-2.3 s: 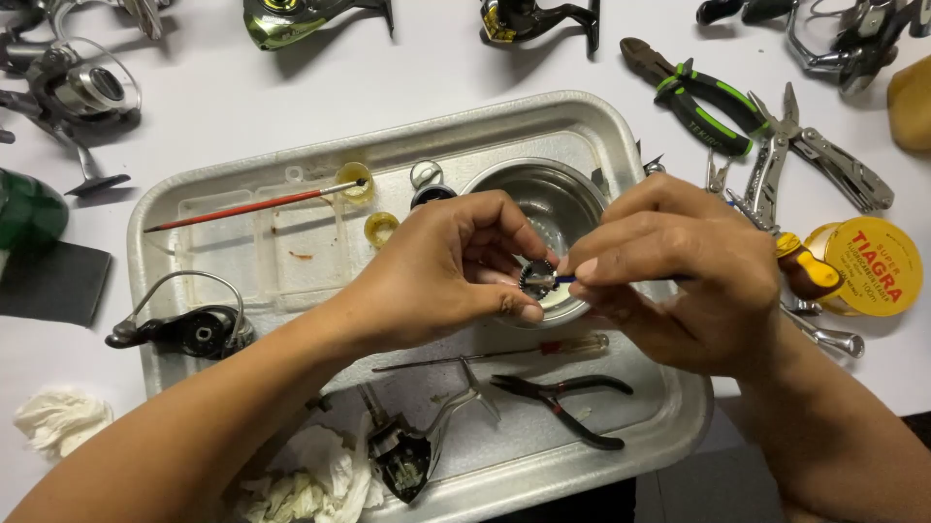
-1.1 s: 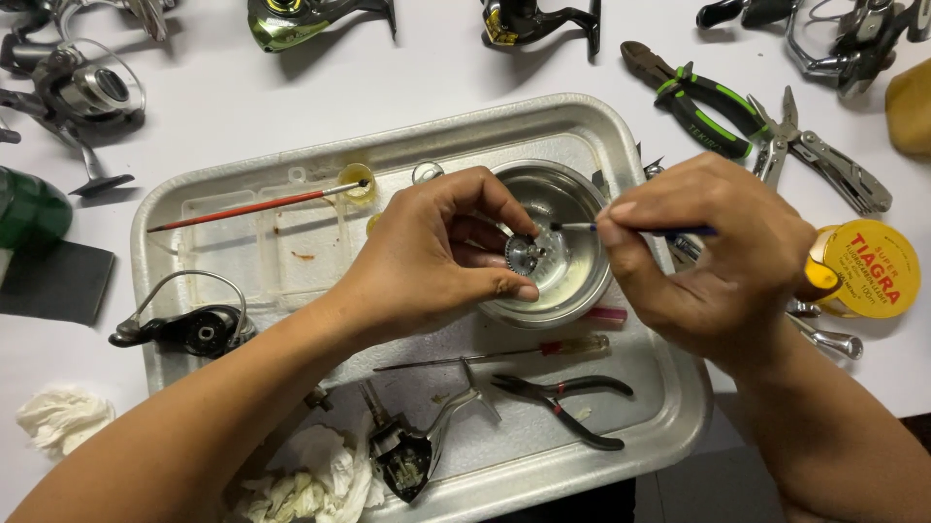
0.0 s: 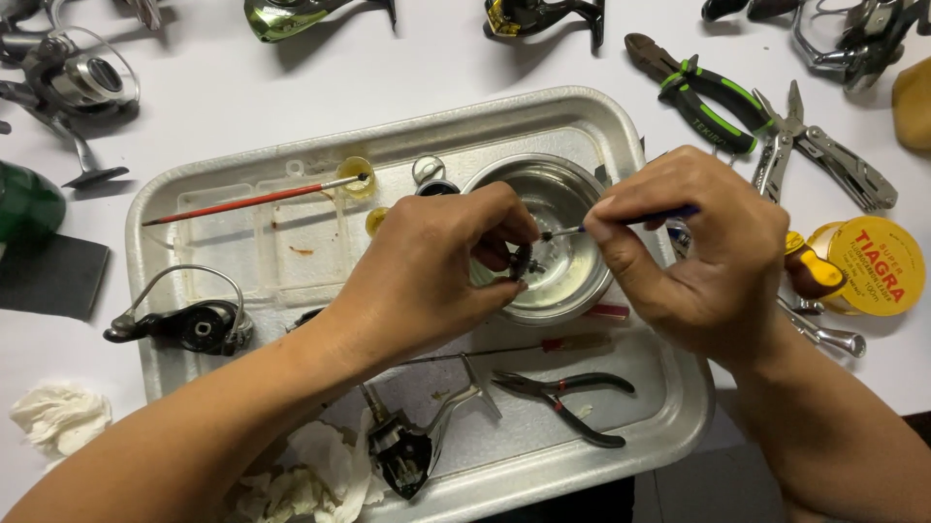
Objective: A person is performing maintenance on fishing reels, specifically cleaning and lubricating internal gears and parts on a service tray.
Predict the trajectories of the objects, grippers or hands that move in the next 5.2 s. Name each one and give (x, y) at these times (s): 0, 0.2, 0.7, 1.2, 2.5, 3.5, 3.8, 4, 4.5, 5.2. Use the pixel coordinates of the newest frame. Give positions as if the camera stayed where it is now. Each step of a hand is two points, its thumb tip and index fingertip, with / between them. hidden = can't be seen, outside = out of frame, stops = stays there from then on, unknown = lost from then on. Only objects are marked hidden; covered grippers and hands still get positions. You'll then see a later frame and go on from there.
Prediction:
small round metal reel gear: (519, 260) (522, 263) (503, 240) (514, 254) (515, 235) (534, 243) (527, 242) (529, 244) (540, 267) (533, 258)
blue-handled small brush: (618, 222) (607, 237) (575, 237) (608, 223) (600, 258) (621, 241) (629, 231) (621, 244) (606, 261) (611, 259)
left hand: (522, 291)/(528, 245) (522, 286)/(531, 246) (498, 254)/(512, 221) (494, 279)/(528, 228) (539, 262)/(521, 226) (529, 218)/(544, 222) (528, 253)/(549, 221) (525, 261)/(555, 218) (531, 288)/(560, 248) (533, 279)/(540, 237)
right hand: (591, 218)/(611, 215) (576, 239)/(594, 233) (552, 256)/(541, 243) (578, 221)/(599, 218) (564, 251)/(581, 252) (588, 236)/(606, 235) (592, 227)/(614, 223) (583, 240)/(604, 240) (564, 266)/(584, 259) (573, 262)/(592, 258)

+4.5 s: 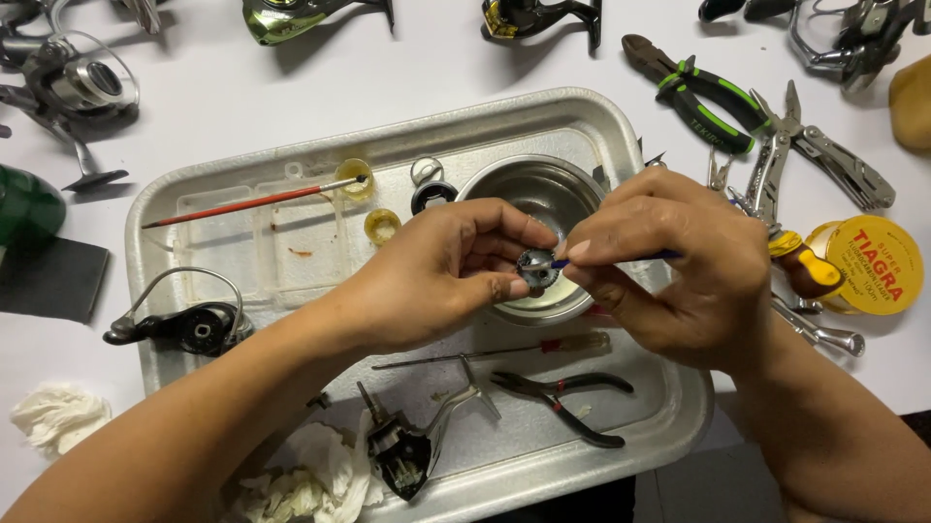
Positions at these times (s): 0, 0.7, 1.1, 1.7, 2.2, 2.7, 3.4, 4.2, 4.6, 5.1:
small round metal reel gear: (537, 267) (530, 258) (534, 267) (529, 256) (518, 240) (531, 248) (517, 237) (518, 229) (519, 235) (521, 238)
blue-handled small brush: (602, 260) (607, 258) (606, 267) (644, 239) (574, 220) (636, 228) (633, 205) (642, 239) (606, 251) (611, 251)
left hand: (529, 288)/(557, 247) (530, 278)/(537, 237) (534, 287)/(555, 247) (524, 274)/(539, 227) (528, 263)/(538, 220) (539, 255)/(536, 241) (526, 259)/(526, 220) (529, 249)/(525, 216) (535, 246)/(534, 208) (531, 244)/(540, 216)
right hand: (560, 266)/(580, 258) (569, 261)/(588, 257) (567, 299)/(580, 262) (610, 227)/(633, 230) (548, 228)/(552, 214) (598, 238)/(618, 223) (611, 198)/(625, 195) (608, 227)/(632, 227) (572, 243)/(591, 243) (576, 243)/(593, 246)

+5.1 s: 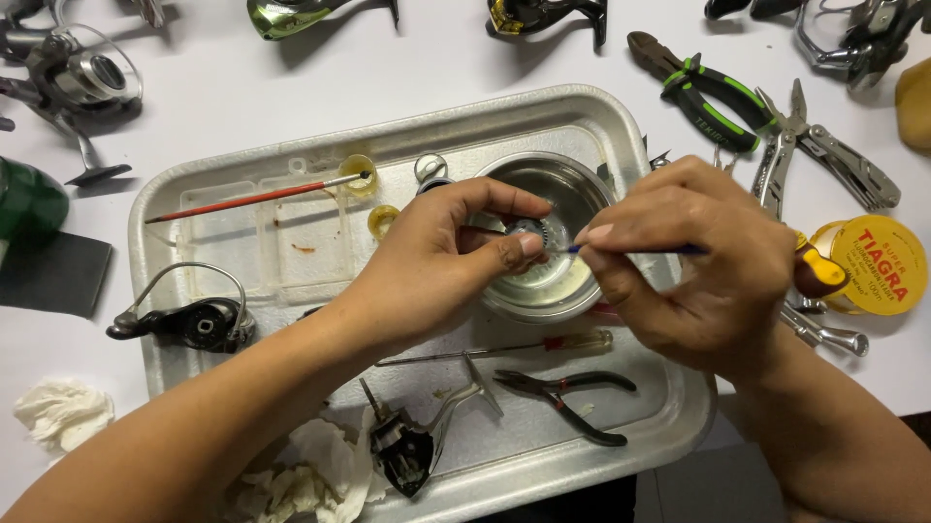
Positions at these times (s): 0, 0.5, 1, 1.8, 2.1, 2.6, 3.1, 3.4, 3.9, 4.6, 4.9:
small round metal reel gear: (528, 235) (534, 234) (535, 238) (528, 245) (519, 242) (528, 251) (534, 254) (525, 242) (536, 247) (544, 256) (546, 252)
blue-handled small brush: (620, 248) (575, 218) (627, 234) (601, 223) (574, 237) (622, 250) (614, 260) (577, 238) (643, 227) (678, 223) (676, 226)
left hand: (538, 241)/(547, 213) (525, 234)/(534, 196) (542, 265)/(540, 217) (521, 255)/(544, 217) (505, 250)/(543, 215) (515, 256)/(549, 228) (510, 251)/(554, 229) (506, 245)/(546, 218) (509, 252)/(553, 214) (530, 268)/(547, 220) (546, 263)/(547, 213)
right hand: (584, 240)/(601, 244) (555, 234)/(555, 212) (588, 238)/(612, 230) (582, 218)/(595, 213) (554, 249)/(556, 235) (586, 237)/(606, 242) (576, 251)/(591, 255) (567, 256)/(565, 236) (607, 228)/(634, 219) (634, 208)/(665, 210) (631, 213)/(665, 214)

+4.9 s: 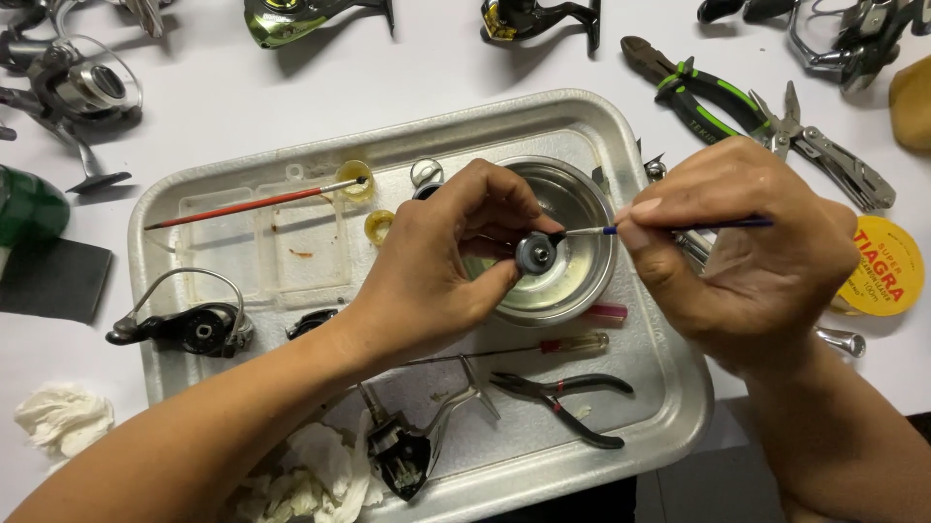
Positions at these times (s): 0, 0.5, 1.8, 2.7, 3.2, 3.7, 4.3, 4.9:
small round metal reel gear: (535, 253) (533, 245) (530, 235) (520, 223) (536, 251) (539, 252) (532, 242) (538, 239)
blue-handled small brush: (662, 227) (615, 271) (666, 209) (601, 210) (658, 221) (656, 228) (608, 245) (665, 210)
left hand: (536, 264)/(536, 214) (517, 261)/(530, 214) (527, 254)/(543, 214) (534, 249)/(528, 206) (538, 278)/(536, 218) (537, 275)/(537, 214) (534, 269)/(524, 209) (532, 262)/(553, 207)
right hand: (618, 214)/(651, 214) (583, 283)/(599, 265) (626, 194)/(662, 197) (592, 209)/(596, 201) (622, 222)/(660, 214) (625, 219)/(649, 225) (588, 244)/(604, 248) (638, 196)/(677, 199)

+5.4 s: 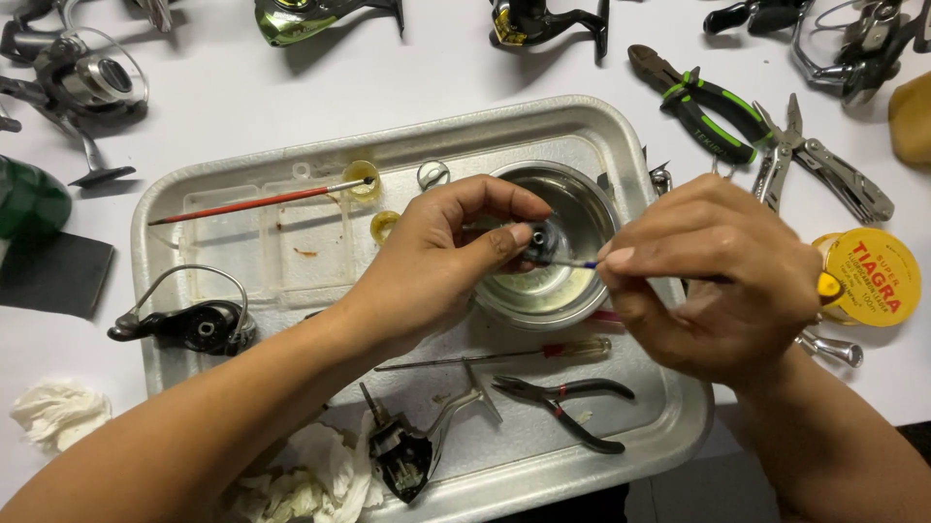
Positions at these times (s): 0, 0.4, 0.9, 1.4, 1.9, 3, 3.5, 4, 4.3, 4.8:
small round metal reel gear: (540, 240) (544, 248) (531, 232) (532, 227) (533, 228) (519, 218) (517, 200) (509, 195) (517, 204) (544, 238)
blue-handled small brush: (626, 267) (632, 268) (597, 219) (587, 220) (574, 200) (585, 207) (563, 206) stops
small dark sandpaper scrap: (604, 182) (604, 182) (604, 182) (604, 182) (604, 182) (604, 182) (607, 179) (611, 177) (652, 130) (574, 232)
left hand: (527, 231)/(546, 215) (534, 239)/(541, 228) (520, 242)/(542, 190) (520, 236)/(536, 196) (516, 239)/(511, 196) (529, 244)/(531, 189) (525, 224)/(524, 176) (519, 216)/(508, 174) (526, 230)/(517, 185) (545, 258)/(552, 214)
right hand: (606, 266)/(622, 267) (604, 263)/(629, 266) (577, 233)/(589, 218) (577, 212)/(602, 173) (545, 276)/(539, 240) (636, 170)/(628, 149) (600, 181)/(589, 163) (605, 169)/(605, 165) (645, 130)/(651, 123) (577, 257)/(574, 228)

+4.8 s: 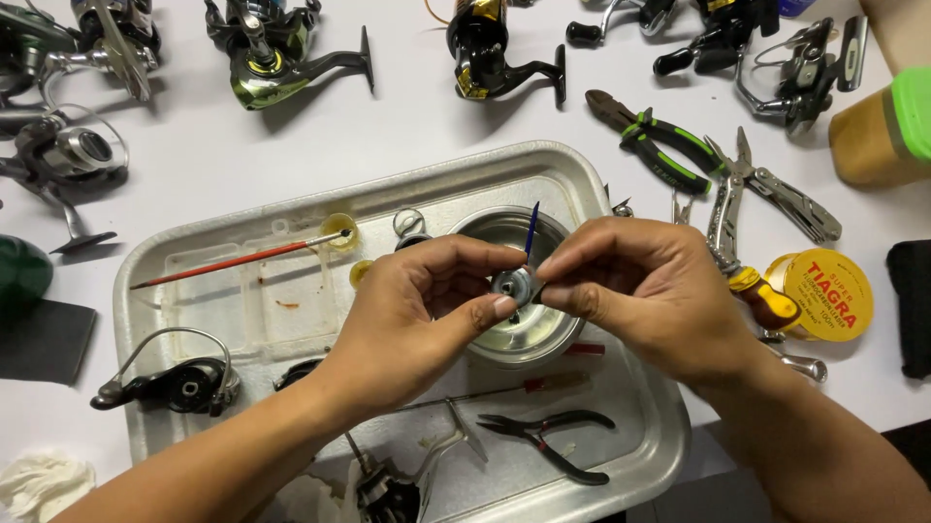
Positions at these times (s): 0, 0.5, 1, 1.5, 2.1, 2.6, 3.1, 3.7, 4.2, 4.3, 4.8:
small round metal reel gear: (514, 286) (523, 297) (522, 299) (527, 295) (527, 299) (522, 291) (512, 287) (519, 299) stops
small dark sandpaper scrap: (537, 288) (536, 300) (564, 249) (546, 312) (552, 320) (570, 270) (583, 295) (542, 291) (537, 289) (540, 295) (539, 301)
left hand: (516, 306)/(521, 262) (524, 319)/(525, 280) (520, 317)/(525, 280) (524, 313)/(533, 271) (530, 330)/(525, 277) (521, 314)/(523, 272) (520, 325)/(506, 264) (529, 331)/(520, 280) (531, 334)/(528, 281) stops
right hand: (545, 303)/(541, 275) (541, 311)/(550, 294) (566, 255)/(584, 235) (549, 306)/(563, 285) (551, 314)/(565, 296) (570, 270)/(585, 252) (586, 283)/(586, 273) (538, 304)/(552, 281) (539, 299)/(557, 285) (540, 308)/(560, 296) (539, 311)/(577, 296)

